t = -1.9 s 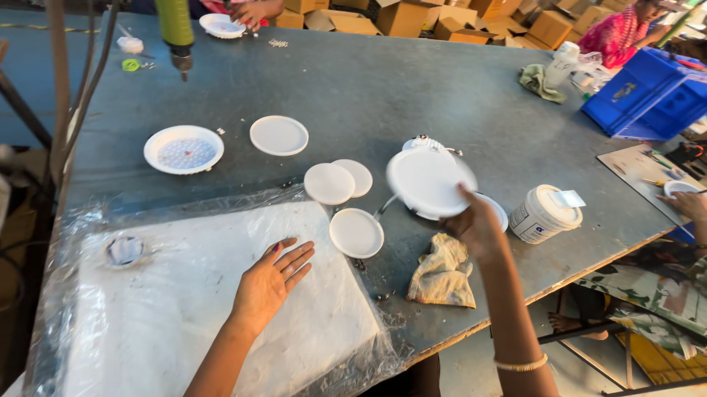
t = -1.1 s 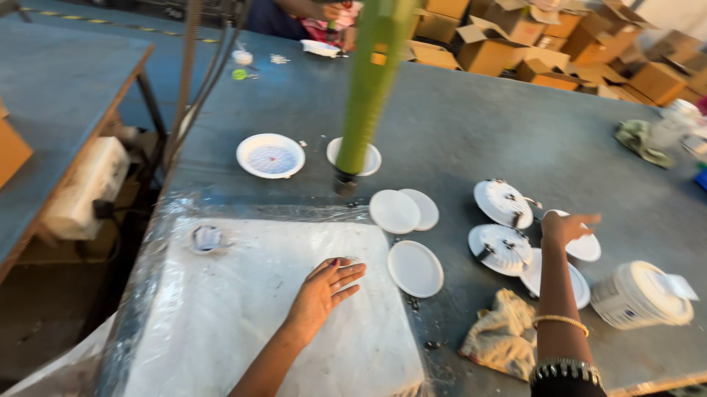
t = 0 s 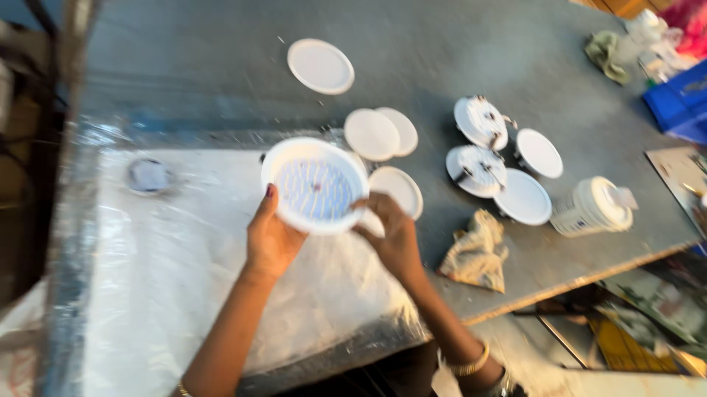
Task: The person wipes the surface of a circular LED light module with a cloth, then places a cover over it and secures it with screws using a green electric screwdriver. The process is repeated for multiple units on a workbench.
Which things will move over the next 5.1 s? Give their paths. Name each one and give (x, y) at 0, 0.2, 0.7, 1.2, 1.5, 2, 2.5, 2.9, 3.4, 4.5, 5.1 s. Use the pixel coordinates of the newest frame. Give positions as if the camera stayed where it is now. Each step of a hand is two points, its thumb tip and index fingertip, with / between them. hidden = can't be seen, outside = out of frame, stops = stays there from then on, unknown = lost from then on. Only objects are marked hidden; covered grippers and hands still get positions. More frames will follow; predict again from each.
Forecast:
round white LED light module: (315, 186) (338, 229) (339, 242) (343, 243) (343, 241) (344, 239) (350, 239) stops
stained yellowish cloth: (477, 253) (477, 253) (453, 234) (369, 244) (378, 244) (366, 241) (396, 256) (368, 250) (364, 242) (382, 237) (378, 257)
left hand: (273, 195)/(295, 174) (313, 223)/(322, 192) (332, 223)/(338, 197) (335, 225)/(340, 202) (334, 222)/(340, 199) (339, 221)/(343, 200) (343, 218)/(347, 198) (348, 221)/(349, 199) (338, 218)/(342, 197) (331, 217)/(336, 199) (337, 222)/(341, 201)
right hand: (349, 227)/(354, 207) (417, 257)/(430, 233) (454, 251)/(461, 235) (355, 281)/(358, 257) (385, 264)/(380, 252) (346, 273)/(368, 235) (414, 255)/(408, 240) (358, 281)/(369, 249) (349, 275)/(361, 245) (361, 253)/(361, 237) (357, 260)/(361, 242)

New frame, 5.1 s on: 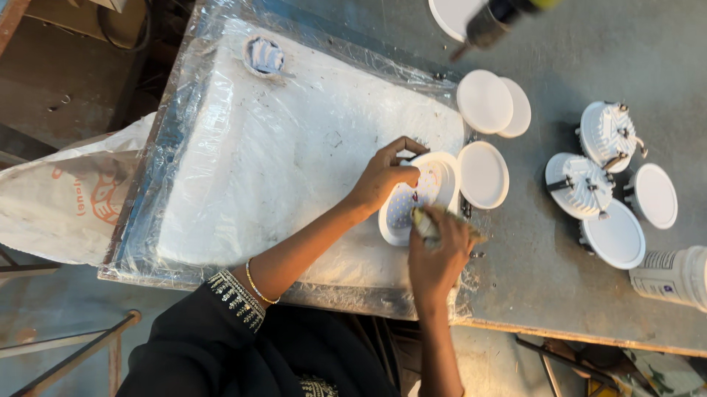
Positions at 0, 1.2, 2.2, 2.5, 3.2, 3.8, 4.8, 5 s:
round white LED light module: (419, 197) (390, 180) (407, 190) (407, 190) (407, 190) (407, 190) (407, 190) (380, 171)
stained yellowish cloth: (442, 227) (440, 258) (516, 260) (494, 296) (499, 303) (488, 301) (554, 261) (550, 259)
left hand: (412, 177)/(423, 158) (384, 126)/(402, 122) (454, 294)/(457, 230) (481, 314)/(476, 227) (464, 281)/(481, 222) (452, 255)/(504, 228) (409, 198)/(405, 150) (360, 154)/(346, 122)
right hand: (416, 222)/(429, 206) (448, 233)/(450, 217) (504, 240)/(497, 231) (481, 277)/(477, 263) (481, 268)/(480, 258) (510, 265)/(495, 248) (513, 218)/(538, 212) (468, 201)/(476, 186)

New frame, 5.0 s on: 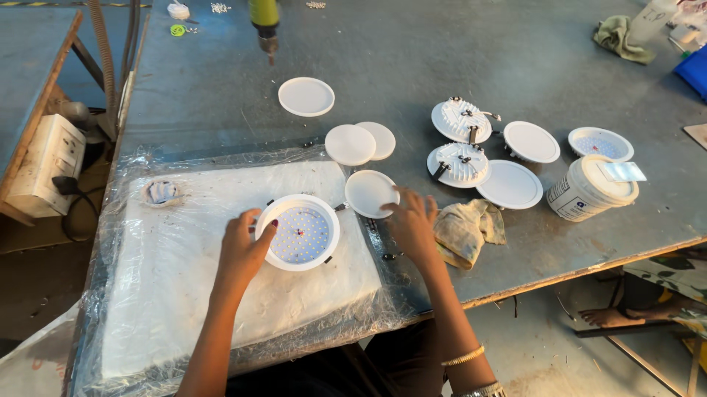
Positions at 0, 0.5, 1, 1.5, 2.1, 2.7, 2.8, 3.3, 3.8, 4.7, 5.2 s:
round white LED light module: (298, 232) (293, 229) (293, 229) (293, 229) (293, 229) (309, 231) (313, 231) (316, 278) (313, 289) (303, 277) (289, 280)
round white diffuser cover: (371, 194) (361, 259) (358, 288) (356, 296) (353, 293) (450, 277) (422, 277) (334, 328) (327, 332) (318, 288) (296, 284)
left hand: (277, 226)/(258, 209) (347, 267)/(348, 239) (335, 291)/(339, 279) (332, 296)/(334, 287) (351, 303)/(358, 282) (284, 224)/(275, 220) (292, 226)/(287, 220) (310, 296)/(295, 291) (306, 313)/(317, 281) (315, 302)/(308, 262) (274, 269)/(270, 247)
right hand: (391, 220)/(389, 206) (406, 269)/(402, 259) (400, 310)/(396, 291) (398, 320)/(395, 305) (379, 300)/(380, 283) (461, 272)/(458, 262) (454, 278)/(453, 267) (367, 343)/(363, 334) (354, 340)/(348, 331) (321, 298)/(325, 278) (319, 294)/(333, 262)

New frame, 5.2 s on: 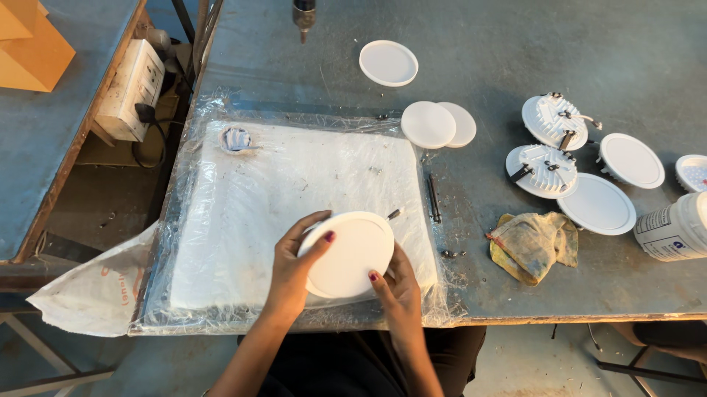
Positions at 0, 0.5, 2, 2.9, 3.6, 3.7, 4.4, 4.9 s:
round white LED light module: (347, 254) (356, 262) (372, 278) (375, 284) stops
left hand: (333, 240)/(331, 216) (346, 251)/(344, 224) (369, 296)/(362, 245) (367, 300)/(389, 268) (367, 297)/(392, 274) (365, 297)/(393, 275) (365, 301)/(400, 281) (373, 301)/(409, 281)
right hand: (370, 273)/(386, 243) (389, 275)/(400, 247) (385, 248)/(393, 270) (392, 248)/(399, 274) (382, 177)/(375, 169) (377, 174)/(373, 168) (422, 267)/(416, 265) (403, 299)/(404, 301)

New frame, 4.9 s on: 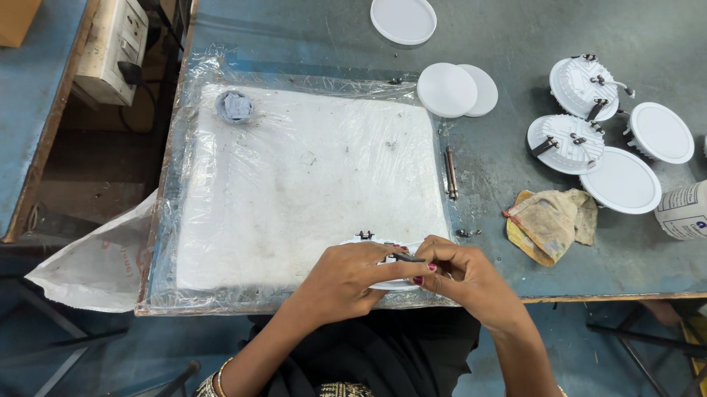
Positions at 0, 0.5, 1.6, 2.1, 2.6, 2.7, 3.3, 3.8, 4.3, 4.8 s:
green electric screwdriver: outside outside outside outside outside outside outside (625, 250) (613, 247) (596, 257)
left hand: (386, 282)/(426, 264) (386, 282)/(429, 262) (373, 281)/(414, 261) (382, 273)/(412, 258) (385, 273)/(417, 255) (382, 273)/(416, 255) (380, 279)/(425, 266) (388, 281)/(415, 258) (390, 276)/(411, 253) (389, 277)/(413, 249)
right hand: (417, 280)/(418, 282) (421, 280)/(428, 279) (401, 278)/(406, 270) (410, 189)/(406, 171) outside outside outside/(583, 165) (659, 352)/(503, 247) (643, 341)/(499, 238) (655, 356)/(508, 242)

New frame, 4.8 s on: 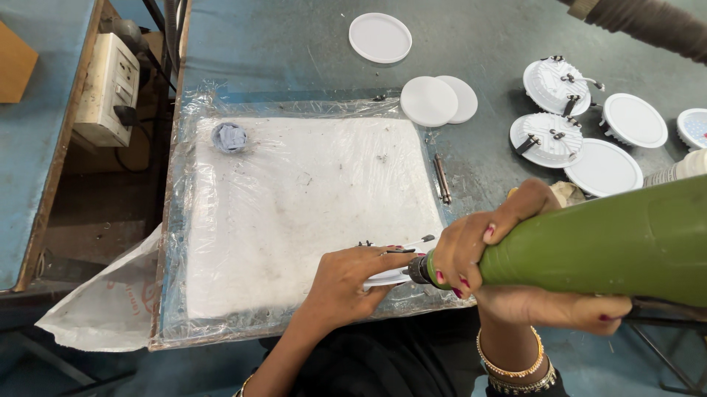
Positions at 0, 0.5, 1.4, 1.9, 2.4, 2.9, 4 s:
round white LED light module: (391, 269) (391, 267) (389, 265) (388, 264) (383, 265) (372, 245) (365, 259)
green electric screwdriver: (585, 243) (570, 238) (555, 229) (558, 231) (563, 266) (584, 81) hidden
left hand: (394, 285)/(414, 255) (398, 282)/(415, 252) (395, 282)/(412, 251) (396, 281)/(413, 250) (395, 279)/(410, 249) (379, 258)/(364, 205) (370, 276)/(371, 204)
right hand: (649, 329)/(502, 238) (645, 317)/(521, 233) (634, 291)/(519, 220) (632, 294)/(519, 217) (615, 344)/(499, 241) (637, 126)/(506, 128) (368, 281)/(357, 240)

